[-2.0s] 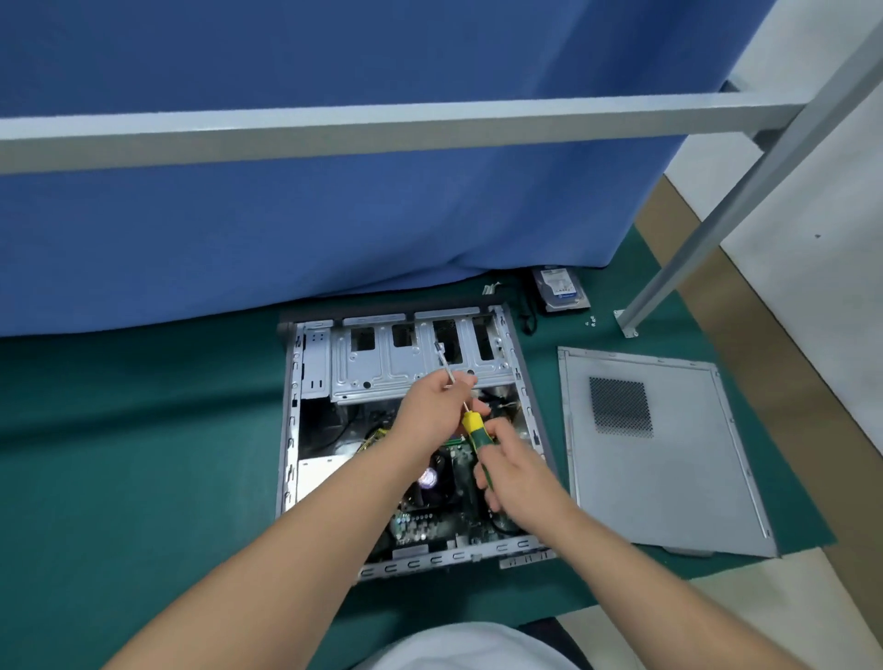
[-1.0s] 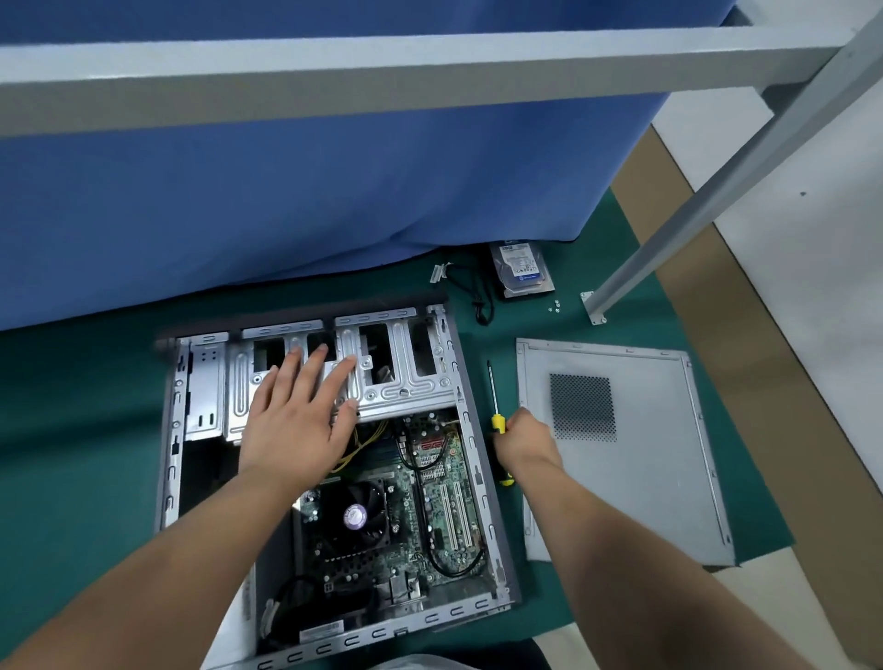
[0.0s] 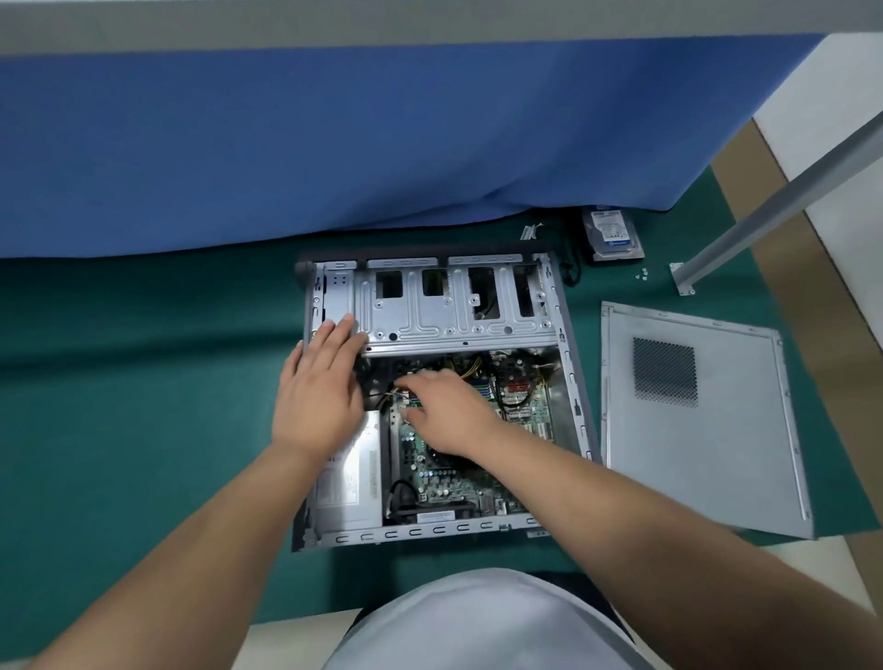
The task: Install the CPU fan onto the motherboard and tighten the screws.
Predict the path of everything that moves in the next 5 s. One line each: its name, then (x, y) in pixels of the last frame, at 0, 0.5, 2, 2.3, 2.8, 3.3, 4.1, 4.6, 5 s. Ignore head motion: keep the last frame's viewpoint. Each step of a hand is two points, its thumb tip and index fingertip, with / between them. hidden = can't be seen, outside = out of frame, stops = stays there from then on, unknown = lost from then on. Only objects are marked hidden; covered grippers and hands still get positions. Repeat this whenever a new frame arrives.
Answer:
thin CPU fan cable with connector: (402, 394) (384, 385) (389, 385) (405, 399) (399, 398) stops
left hand: (348, 379)/(360, 337) (350, 373)/(363, 340) (377, 384)/(381, 375) (355, 370)/(363, 343) (356, 368)/(359, 331) (355, 371)/(358, 329) stops
right hand: (405, 405)/(398, 376) (395, 378)/(388, 379) (394, 382)/(395, 382) (409, 402)/(413, 402) (412, 413)/(412, 411) (410, 415)/(410, 407) (412, 413)/(404, 403) (409, 417)/(407, 411) (413, 417)/(409, 413)

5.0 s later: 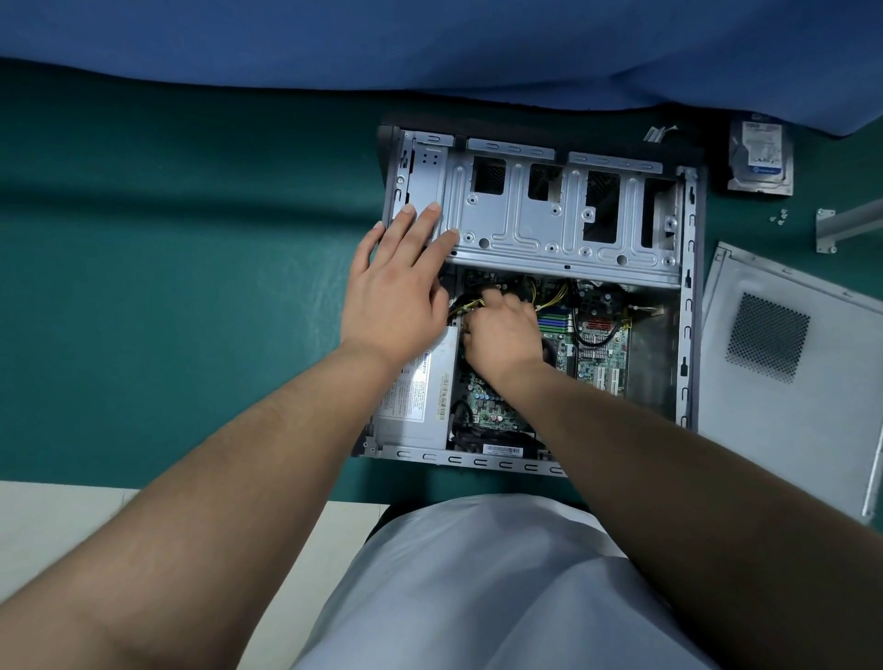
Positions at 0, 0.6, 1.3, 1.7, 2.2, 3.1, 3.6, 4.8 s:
thin CPU fan cable with connector: (465, 319) (466, 320) (480, 315) (480, 317) (471, 329) (468, 328) (474, 337) hidden
left hand: (430, 281)/(446, 228) (431, 282)/(446, 229) (432, 281)/(448, 231) (432, 282)/(448, 232) (433, 283)/(448, 232) (435, 287)/(451, 234) (435, 288)/(452, 239) (495, 455)/(495, 454)
right hand: (479, 336)/(474, 330) (473, 329)/(467, 327) (497, 340)/(492, 304) (481, 358)/(487, 306) (469, 368)/(469, 346) (480, 359)/(476, 331) (484, 401)/(478, 399) (627, 404)/(623, 398)

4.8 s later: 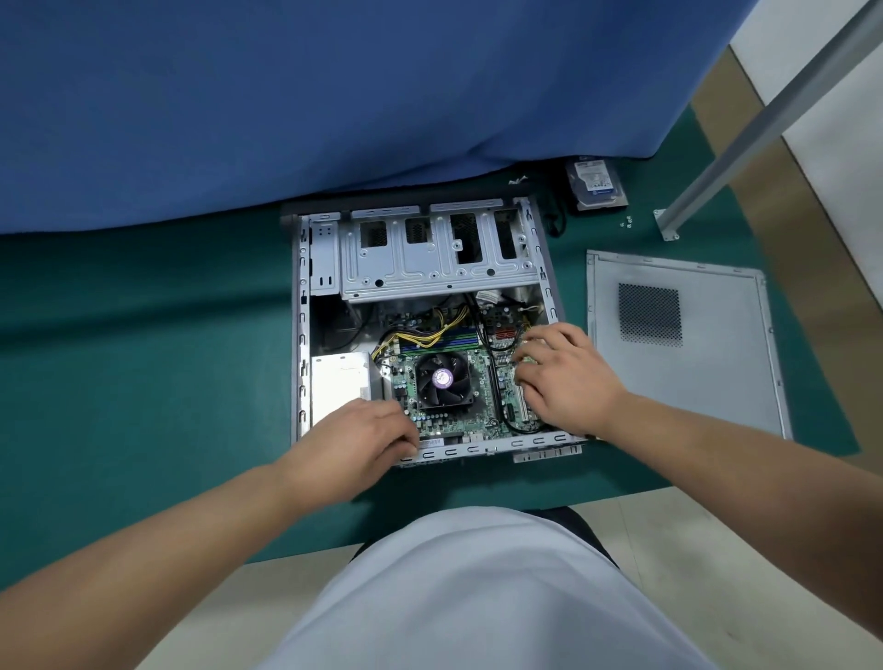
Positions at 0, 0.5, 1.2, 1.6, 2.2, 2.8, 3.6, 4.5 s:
left hand: (412, 445)/(414, 446) (388, 357)/(381, 351) (375, 349)/(360, 370) (366, 359)/(351, 384) (308, 366)/(326, 304) (458, 417)/(450, 357) (454, 412)/(450, 344) (458, 244)/(459, 216)
right hand: (526, 383)/(526, 382) (541, 349)/(561, 291) (560, 351)/(550, 309) (543, 332)/(532, 294) (548, 345)/(553, 316) (558, 353)/(558, 335) (559, 354)/(558, 336) (543, 295)/(553, 315)

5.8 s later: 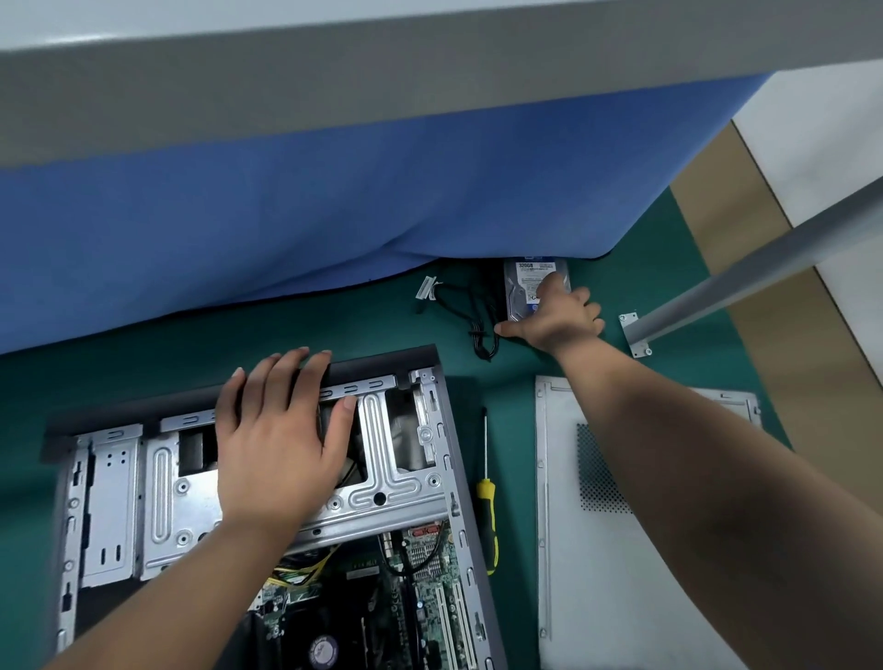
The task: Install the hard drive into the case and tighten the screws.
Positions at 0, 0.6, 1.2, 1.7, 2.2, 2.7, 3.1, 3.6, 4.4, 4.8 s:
hard drive: (535, 289) (527, 357) (398, 619) outside outside (380, 634) (381, 614) (375, 610) (347, 501) (353, 489)
left hand: (336, 396)/(313, 358) (345, 403)/(326, 356) (354, 575)/(388, 559) outside/(308, 655) (350, 629)/(363, 613) (352, 568)/(361, 562) (357, 558)/(370, 558) (351, 549)/(371, 542) (349, 541)/(358, 537) (352, 594)/(364, 596)
right hand: (496, 327)/(548, 292) (512, 382)/(543, 355) (464, 640)/(395, 591) outside outside/(380, 663) (427, 659)/(401, 606) (441, 631)/(414, 594) (418, 630)/(404, 591) (401, 537)/(411, 488) (399, 537)/(406, 482)

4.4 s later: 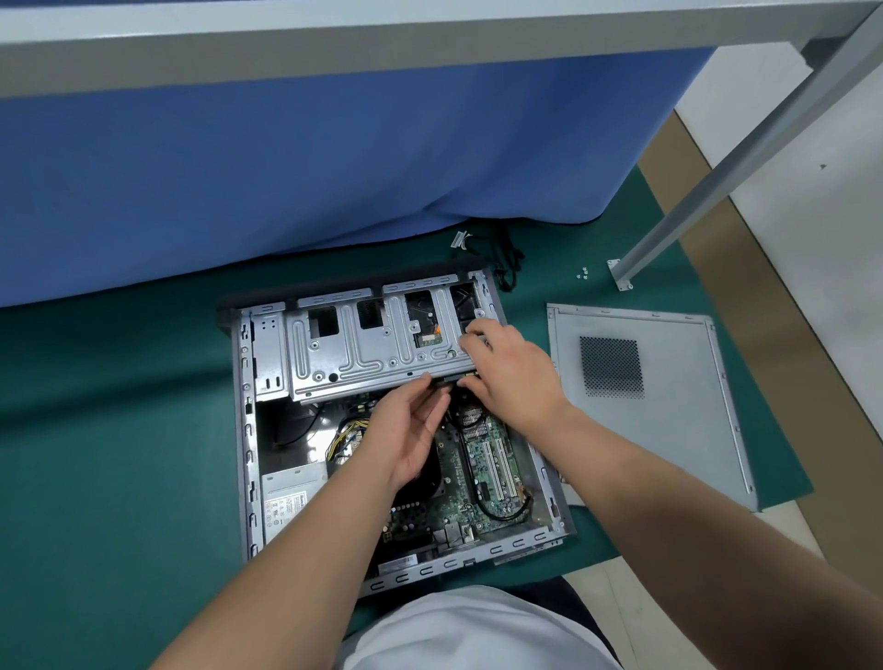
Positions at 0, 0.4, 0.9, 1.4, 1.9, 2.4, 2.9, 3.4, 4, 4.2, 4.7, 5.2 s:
small silver screw: hidden hidden hidden hidden hidden (584, 272) (584, 272) (556, 285) (512, 307) (507, 325) (497, 347) hidden
left hand: (433, 380)/(437, 381) (444, 398)/(450, 405) (417, 385)/(434, 334) (418, 383)/(440, 331) (445, 385)/(445, 338) (479, 285)/(470, 253) (491, 279)/(473, 257) (489, 280)/(473, 256) (507, 296)/(511, 288) (502, 326)/(508, 316) (493, 355)/(497, 351) (459, 327)/(468, 326)
right hand: (467, 381)/(473, 347) (465, 383)/(468, 346) (476, 384)/(472, 335) (481, 383)/(478, 340) (476, 383)/(477, 338) (544, 305)/(537, 302) (596, 276)/(591, 282) (588, 277)/(579, 281) (518, 313)/(514, 309) (507, 331)/(511, 325) (497, 354)/(501, 343) (544, 338)/(537, 338)

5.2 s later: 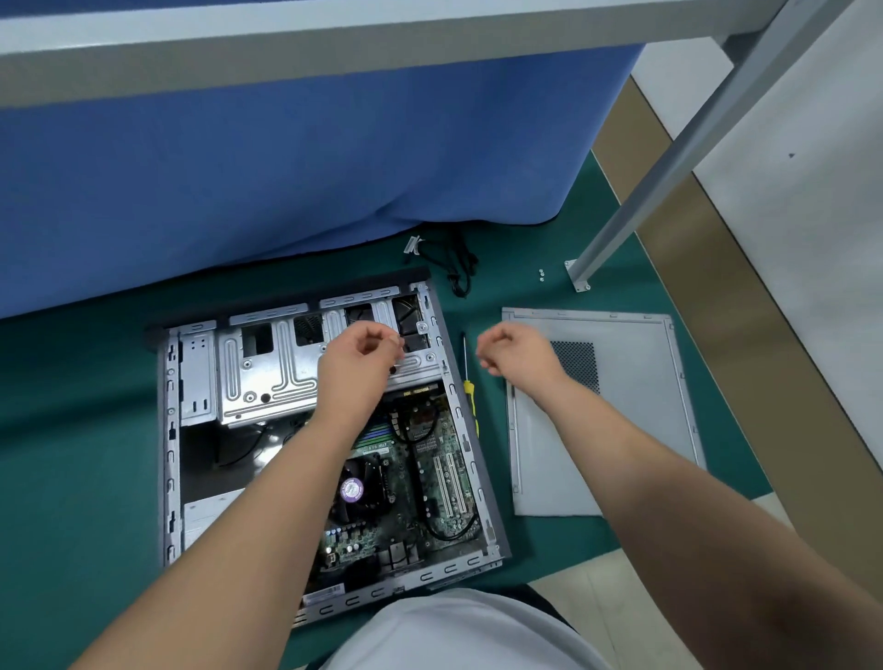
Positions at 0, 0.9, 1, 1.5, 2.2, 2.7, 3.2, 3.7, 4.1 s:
yellow and green screwdriver: (469, 388) (476, 337) (462, 340) (432, 394) (432, 388) (415, 393) (388, 345) (372, 303) (364, 300)
small silver screw: hidden hidden hidden (342, 358) (340, 365) (327, 366) (324, 373) (334, 351) (332, 347)
left hand: (391, 341)/(400, 340) (372, 341)/(376, 335) (373, 342)/(375, 336) (349, 360)/(357, 347) (345, 367)/(352, 357) (372, 374)/(382, 368) (344, 372)/(357, 372) (317, 386)/(306, 340) (315, 385)/(304, 339)
right hand: (487, 347)/(480, 347) (474, 338)/(471, 343) (463, 342)/(459, 349) (431, 394)/(426, 392) (430, 393)/(426, 374) (410, 397)/(410, 381) (408, 340)/(422, 308) (378, 283)/(388, 256) (366, 282)/(376, 255)

